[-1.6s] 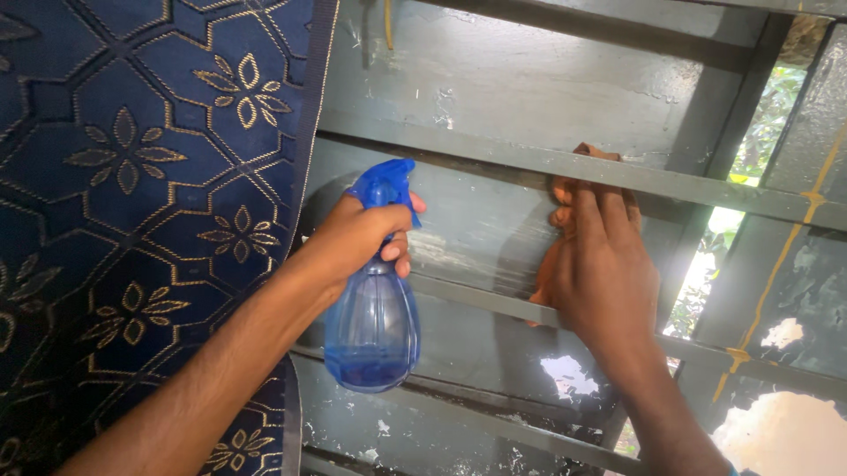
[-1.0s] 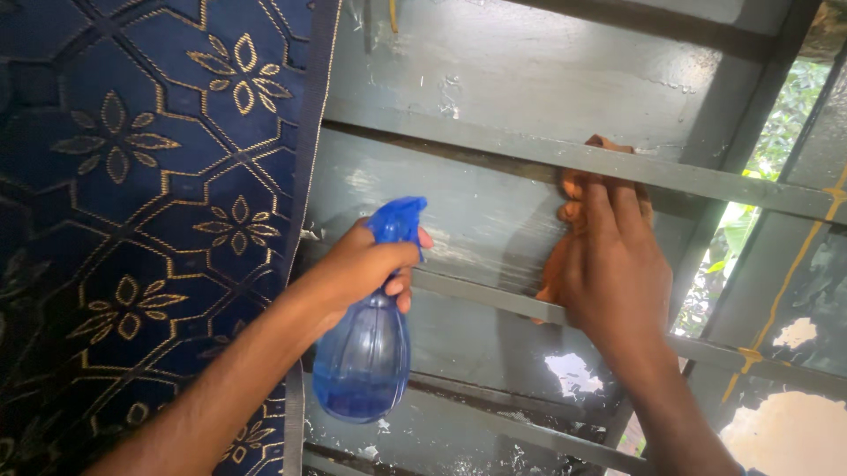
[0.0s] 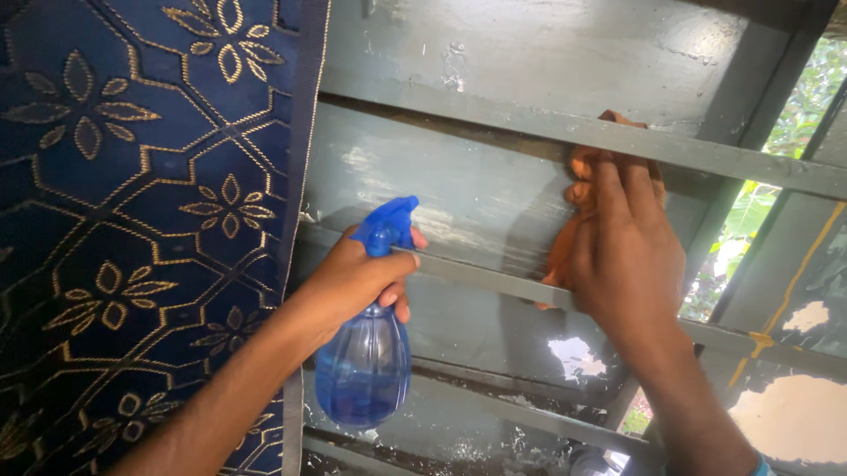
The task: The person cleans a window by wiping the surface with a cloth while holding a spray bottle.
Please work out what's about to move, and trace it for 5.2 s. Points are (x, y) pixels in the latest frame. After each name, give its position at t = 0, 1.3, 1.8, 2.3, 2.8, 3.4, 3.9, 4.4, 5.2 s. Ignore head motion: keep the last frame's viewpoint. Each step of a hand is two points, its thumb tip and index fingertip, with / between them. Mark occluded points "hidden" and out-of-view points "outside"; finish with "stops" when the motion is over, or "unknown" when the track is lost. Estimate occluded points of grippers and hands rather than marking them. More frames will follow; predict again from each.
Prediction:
orange cloth: (580, 212) (523, 226) (518, 206) (495, 196) (454, 210) (491, 212) (529, 214) (569, 215) (608, 216)
left hand: (416, 263)/(421, 250) (405, 279)/(414, 244) (404, 275)/(410, 245) (398, 279)/(413, 247) (411, 278)/(411, 249) (398, 278)/(411, 246) stops
right hand: (595, 219)/(597, 154) (540, 234)/(523, 181) (537, 209)/(504, 164) (508, 197)/(480, 159) (482, 226)/(448, 181) (504, 214)/(477, 184) (541, 220)/(523, 187) (588, 220)/(565, 184) (624, 225)/(598, 183)

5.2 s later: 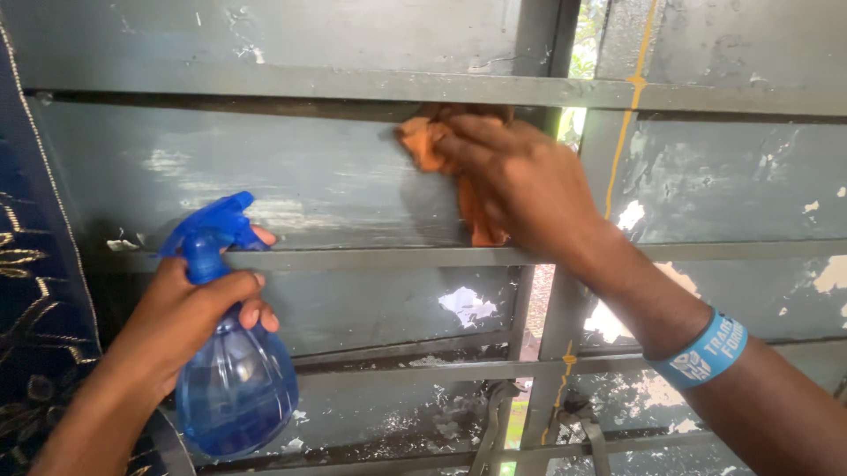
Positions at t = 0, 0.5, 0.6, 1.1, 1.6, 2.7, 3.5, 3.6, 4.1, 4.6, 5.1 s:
orange cloth: (457, 167) (460, 176) (454, 190) (466, 211) (477, 213) (484, 240) (430, 222) (427, 199) (380, 218) (343, 233) (292, 204)
right hand: (474, 172)/(439, 137) (474, 186)/(448, 154) (465, 207)/(441, 182) (477, 201)/(460, 191) (494, 208)/(475, 182) (486, 234)/(470, 201) (431, 221)/(416, 197) (433, 180)/(416, 158) (394, 212)/(362, 196) (346, 232)/(324, 217) (305, 190)/(263, 165)

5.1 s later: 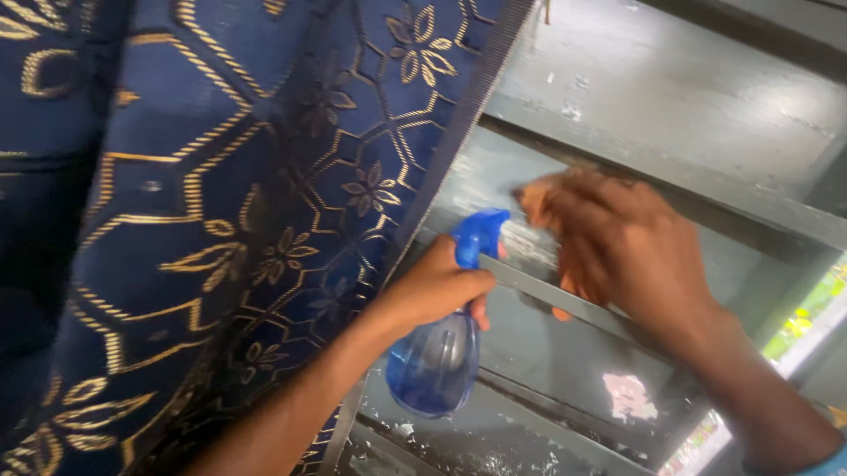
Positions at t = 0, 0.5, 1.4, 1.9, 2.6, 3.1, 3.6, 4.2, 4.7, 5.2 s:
orange cloth: (559, 237) (517, 205) (654, 268) (522, 195) (687, 275) (585, 228) (742, 293) (711, 334) (664, 261) (537, 204)
right hand: (576, 231)/(553, 199) (531, 214)/(512, 176) (678, 263)/(671, 227) (544, 207)/(533, 152) (716, 265)/(709, 222) (609, 226)/(602, 177) (779, 276)/(783, 267) (745, 327)/(753, 326) (686, 252)/(690, 217) (552, 207)/(541, 153)

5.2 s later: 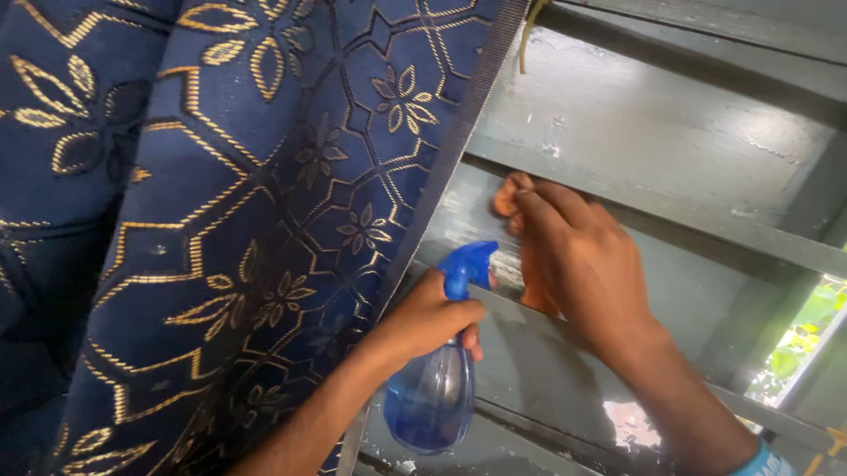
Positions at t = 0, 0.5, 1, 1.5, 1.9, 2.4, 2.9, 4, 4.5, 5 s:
blue spray bottle: (433, 376) (431, 373) (426, 376) (429, 376) (425, 372) (427, 375) (430, 376) (587, 243) (630, 220) (648, 219)
orange cloth: (524, 238) (551, 247) (579, 257) (772, 291) (653, 267) (676, 288) (746, 283) (747, 303) (754, 304) (755, 305)
left hand: (478, 309)/(493, 290) (476, 311)/(492, 289) (472, 312)/(487, 287) (477, 308)/(490, 288) (472, 315)/(488, 290) (474, 313)/(490, 290) (475, 315)/(492, 289) (689, 160)/(701, 148) (735, 144)/(742, 146) (754, 153)/(760, 154)
right hand: (539, 241)/(525, 191) (462, 212)/(442, 190) (600, 275)/(585, 232) (833, 254)/outside (686, 247)/(676, 192) (714, 272)/(704, 214) (778, 240)/(776, 199) (766, 241)/(778, 204) (776, 245)/(777, 206) (781, 244)/(781, 206)

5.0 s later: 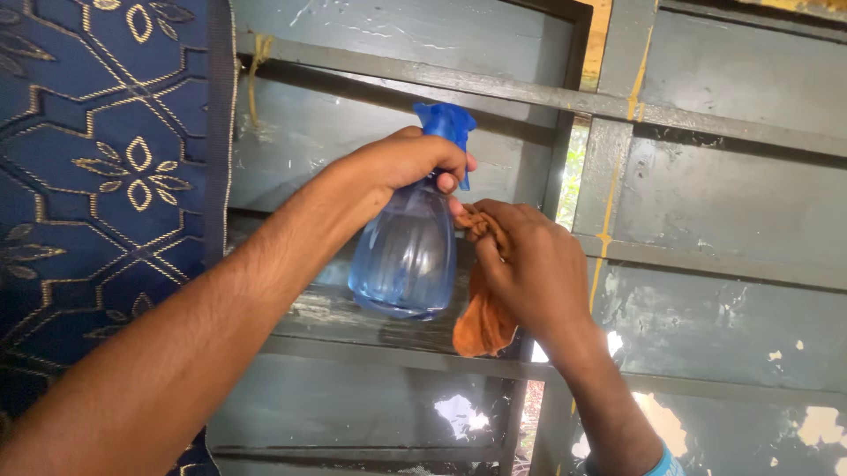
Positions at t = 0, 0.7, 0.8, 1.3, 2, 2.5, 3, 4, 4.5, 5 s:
blue spray bottle: (408, 234) (403, 236) (403, 237) (362, 225) (307, 235) (258, 238) (213, 233) (182, 265) (183, 270) (177, 274)
left hand: (458, 168)/(469, 167) (461, 171)/(471, 174) (460, 172)/(472, 175) (408, 156)/(420, 156) (346, 164)/(361, 163) (300, 163)/(315, 160) (252, 158)/(271, 153) (234, 193)/(256, 184) (233, 182)/(254, 189) (227, 187)/(248, 193)

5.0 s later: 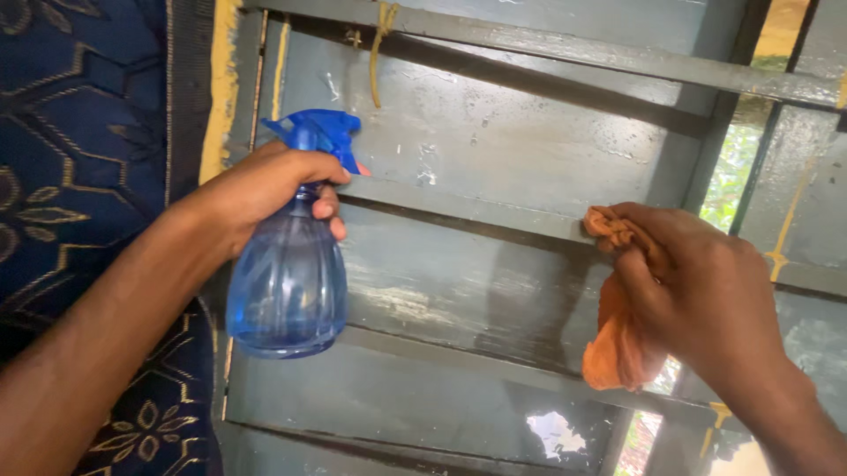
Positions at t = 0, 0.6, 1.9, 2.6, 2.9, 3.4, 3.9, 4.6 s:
orange cloth: (618, 301) (602, 260) (599, 173) (613, 184) (606, 188) (648, 167) (634, 217) (646, 213)
left hand: (341, 174)/(358, 181) (342, 169)/(360, 179) (340, 174)/(346, 184) (341, 173)/(332, 189) (342, 175)/(339, 188) (337, 177)/(336, 197) (338, 177)/(353, 181) (337, 179)/(356, 182)
right hand: (630, 245)/(624, 209) (600, 218)/(590, 178) (611, 148)/(593, 117) (606, 176)/(588, 152) (608, 177)/(591, 156) (651, 157)/(640, 123) (633, 193)/(622, 158) (649, 175)/(629, 137)

